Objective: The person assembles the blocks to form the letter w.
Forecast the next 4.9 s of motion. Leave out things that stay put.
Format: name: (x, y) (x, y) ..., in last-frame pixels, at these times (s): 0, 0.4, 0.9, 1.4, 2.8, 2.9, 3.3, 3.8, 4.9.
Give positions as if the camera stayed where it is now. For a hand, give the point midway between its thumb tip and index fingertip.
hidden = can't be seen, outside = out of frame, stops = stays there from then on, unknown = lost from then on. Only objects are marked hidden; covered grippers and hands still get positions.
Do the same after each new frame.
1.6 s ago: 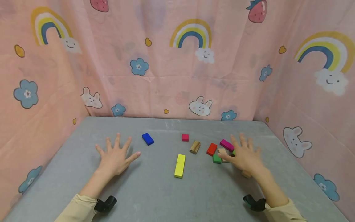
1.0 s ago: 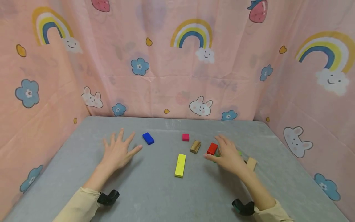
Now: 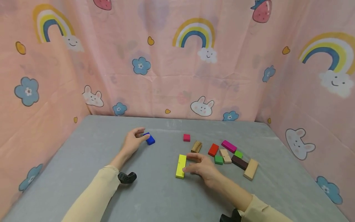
long yellow block: (181, 166) (181, 166) (180, 167) (177, 168) (158, 161) stops
left hand: (152, 131) (152, 134) (153, 135) (153, 136) (155, 140) (155, 141) (155, 141) (156, 140) (159, 151)
right hand: (189, 162) (189, 164) (187, 167) (184, 169) (164, 163) stops

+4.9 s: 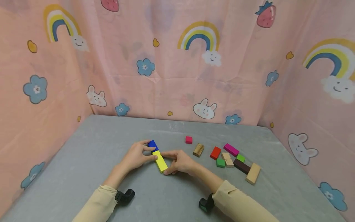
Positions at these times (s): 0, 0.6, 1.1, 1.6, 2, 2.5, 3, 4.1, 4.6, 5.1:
right hand: (166, 162) (167, 163) (168, 163) (168, 163) (168, 162) (173, 156) (192, 138) (194, 141) (194, 141) (197, 138)

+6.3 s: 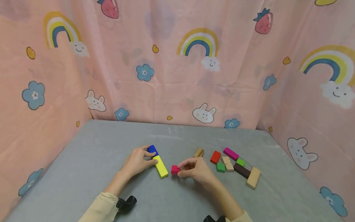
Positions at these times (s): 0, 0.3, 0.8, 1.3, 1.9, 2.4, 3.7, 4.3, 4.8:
small pink-red square block: (175, 170) (175, 175) (174, 177) stops
right hand: (183, 170) (182, 175) (180, 177) (179, 178) (178, 179) (179, 178) (195, 159) (203, 153) (203, 155)

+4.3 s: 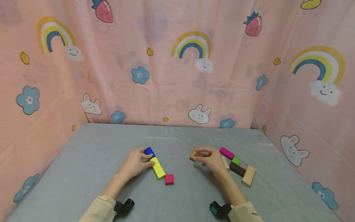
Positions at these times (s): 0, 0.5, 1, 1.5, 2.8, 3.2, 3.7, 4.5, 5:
brown wood-grain block: (195, 155) (194, 155) (194, 155) (194, 155) (181, 162) (177, 166) stops
right hand: (199, 153) (199, 155) (198, 156) (198, 156) (186, 163) (182, 168) (181, 170) stops

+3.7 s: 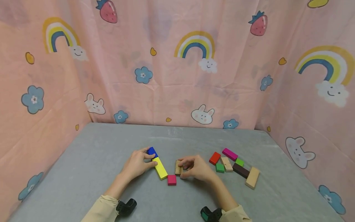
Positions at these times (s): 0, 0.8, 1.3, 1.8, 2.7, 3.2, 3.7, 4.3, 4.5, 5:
right hand: (184, 171) (184, 171) (183, 171) (183, 171) (184, 171) (184, 171) (183, 169) (203, 152) (215, 152) (218, 158)

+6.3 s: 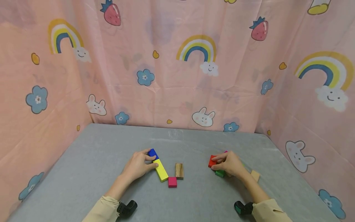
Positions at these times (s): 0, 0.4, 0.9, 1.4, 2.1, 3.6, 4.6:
red rectangular block: (213, 161) (210, 157) (194, 156) (184, 155) (179, 157) stops
right hand: (216, 163) (214, 159) (199, 157) (188, 156) (184, 158) stops

